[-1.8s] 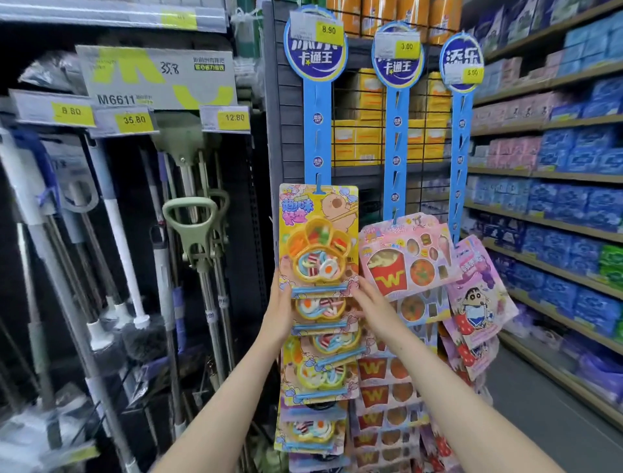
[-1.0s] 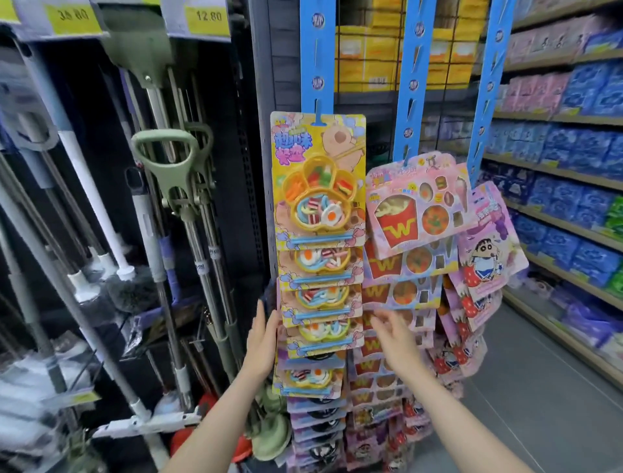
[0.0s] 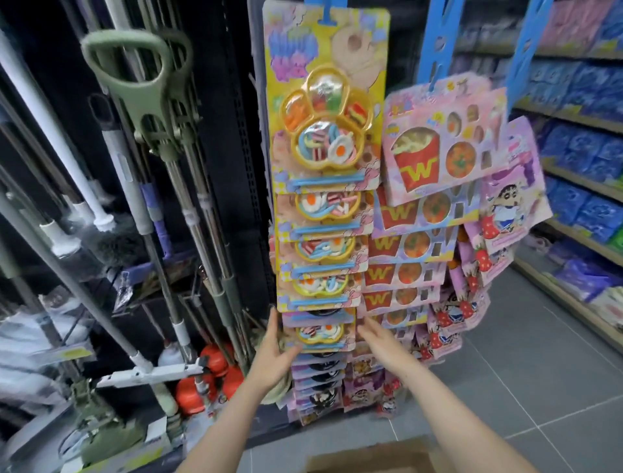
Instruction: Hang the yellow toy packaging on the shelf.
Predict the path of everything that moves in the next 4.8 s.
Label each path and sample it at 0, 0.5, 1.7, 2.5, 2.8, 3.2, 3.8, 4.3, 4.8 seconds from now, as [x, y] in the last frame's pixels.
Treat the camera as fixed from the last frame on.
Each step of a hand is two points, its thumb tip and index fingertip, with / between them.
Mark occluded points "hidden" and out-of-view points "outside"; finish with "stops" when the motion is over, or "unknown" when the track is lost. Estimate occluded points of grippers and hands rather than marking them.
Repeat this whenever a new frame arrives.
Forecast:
yellow paw-shaped toy pack: [326, 102] [322, 107] [303, 109] stops
pink fries candy box: [445, 141] [443, 148] [428, 146] stops
pink cartoon candy pouch: [513, 187] [513, 187] [513, 187] [510, 186] [489, 186] [491, 188] [497, 184] stops
left hand: [308, 340]/[279, 301] [363, 207]/[325, 156] [396, 211]/[382, 168] [517, 238]/[492, 214] [500, 257]/[487, 220] [506, 272]/[482, 243] [463, 308]/[446, 297] [454, 315]/[435, 314] [515, 236]/[482, 219]
right hand: [358, 321]/[361, 311] [499, 201]/[500, 188] [485, 177]/[490, 143] [582, 206]/[580, 178] [535, 201]/[523, 184] [538, 224]/[527, 202] [509, 277]/[494, 267] [484, 310]/[474, 293] [553, 202]/[541, 188]

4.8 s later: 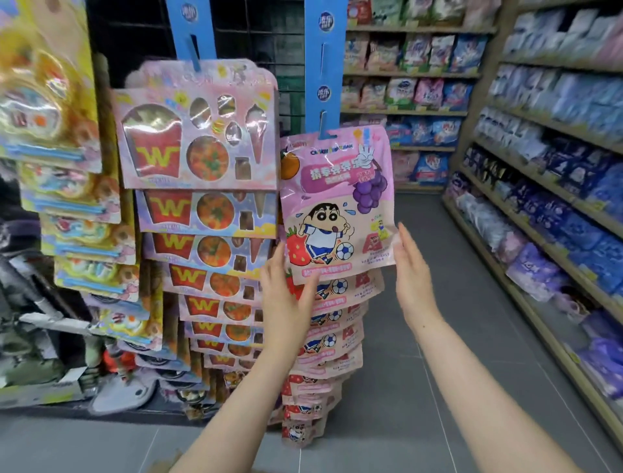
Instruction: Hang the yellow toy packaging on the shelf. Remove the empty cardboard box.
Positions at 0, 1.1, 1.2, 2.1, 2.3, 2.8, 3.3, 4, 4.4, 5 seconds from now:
left hand: [318, 269]/[284, 239] [305, 325]/[288, 320] [299, 322]/[291, 321] [211, 356]/[203, 336] [162, 382]/[161, 356] [85, 448]/[97, 414] outside outside outside outside
right hand: [395, 239]/[397, 219] [360, 307]/[368, 295] [358, 308]/[360, 296] [365, 346]/[364, 322] [328, 371]/[333, 342] outside outside outside outside outside

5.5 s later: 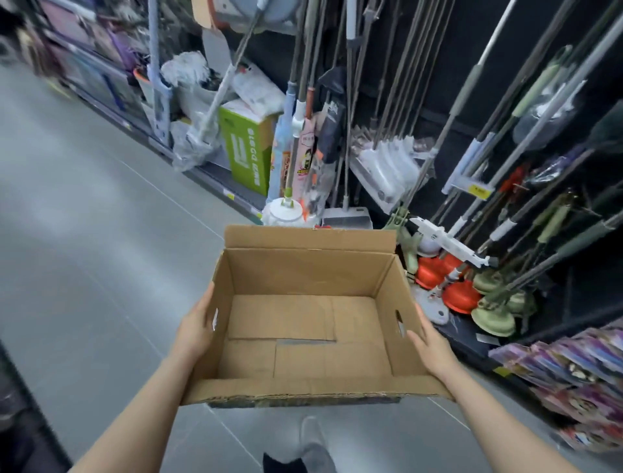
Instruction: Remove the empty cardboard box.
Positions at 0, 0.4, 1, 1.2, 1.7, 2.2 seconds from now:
brown cardboard box: [310, 320] [234, 248] [147, 197] [139, 186] [151, 167] [167, 178]
left hand: [211, 310]/[214, 281] [143, 239]/[147, 213] [74, 178]/[83, 156] [73, 163]/[85, 143] [108, 143]/[120, 132] [137, 156]/[148, 146]
right hand: [407, 331]/[412, 300] [319, 252]/[326, 228] [217, 212]/[231, 194] [202, 205]/[216, 188] [195, 191]/[209, 180] [197, 206]/[211, 195]

